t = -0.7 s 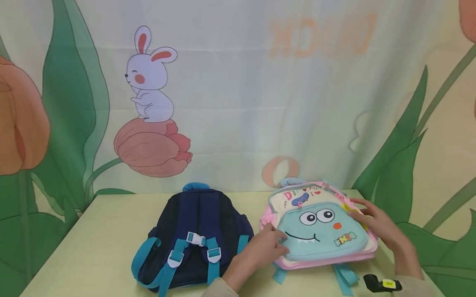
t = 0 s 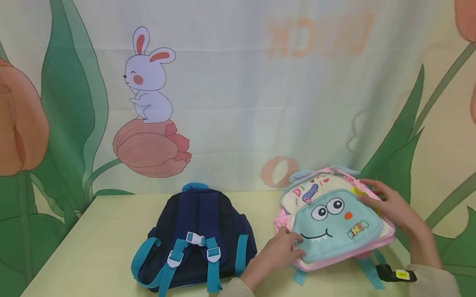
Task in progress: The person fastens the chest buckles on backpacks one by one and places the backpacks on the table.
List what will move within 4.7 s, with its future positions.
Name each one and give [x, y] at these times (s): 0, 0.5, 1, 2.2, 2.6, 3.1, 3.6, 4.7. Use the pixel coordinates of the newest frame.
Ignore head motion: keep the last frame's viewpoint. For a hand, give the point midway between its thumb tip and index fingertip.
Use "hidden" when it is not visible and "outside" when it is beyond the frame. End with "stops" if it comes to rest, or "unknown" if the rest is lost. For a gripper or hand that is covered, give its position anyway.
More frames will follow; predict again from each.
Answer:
pink backpack with teal cartoon-face pocket: [333, 219] [338, 215] [338, 212] [325, 208] [316, 209] [309, 208] [299, 210] [298, 220]
left hand: [299, 239] [307, 239] [312, 239] [319, 248] [306, 239] [287, 206] [281, 202] [262, 206]
right hand: [350, 185] [347, 175] [338, 169] [301, 167] [295, 168] [286, 169] [276, 173] [263, 194]

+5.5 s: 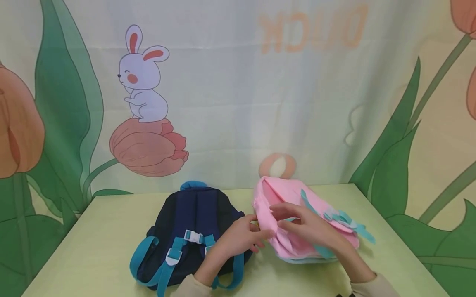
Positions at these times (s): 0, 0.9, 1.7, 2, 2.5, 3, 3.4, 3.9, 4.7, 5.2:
left hand: [268, 221] [268, 238] [291, 216] [298, 214] [300, 209] [309, 210] [308, 211] [310, 216] stops
right hand: [270, 211] [271, 229] [302, 212] [311, 209] [319, 204] [325, 205] [326, 207] [321, 214] stops

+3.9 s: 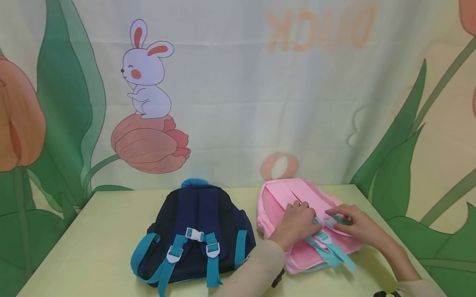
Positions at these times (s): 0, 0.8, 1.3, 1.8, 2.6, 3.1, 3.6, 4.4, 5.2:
left hand: [311, 217] [309, 217] [309, 217] [307, 216] [305, 217] [303, 218] [302, 217] [303, 212] [296, 206]
right hand: [322, 214] [320, 216] [321, 215] [319, 215] [317, 218] [314, 218] [315, 218] [314, 209] [307, 210]

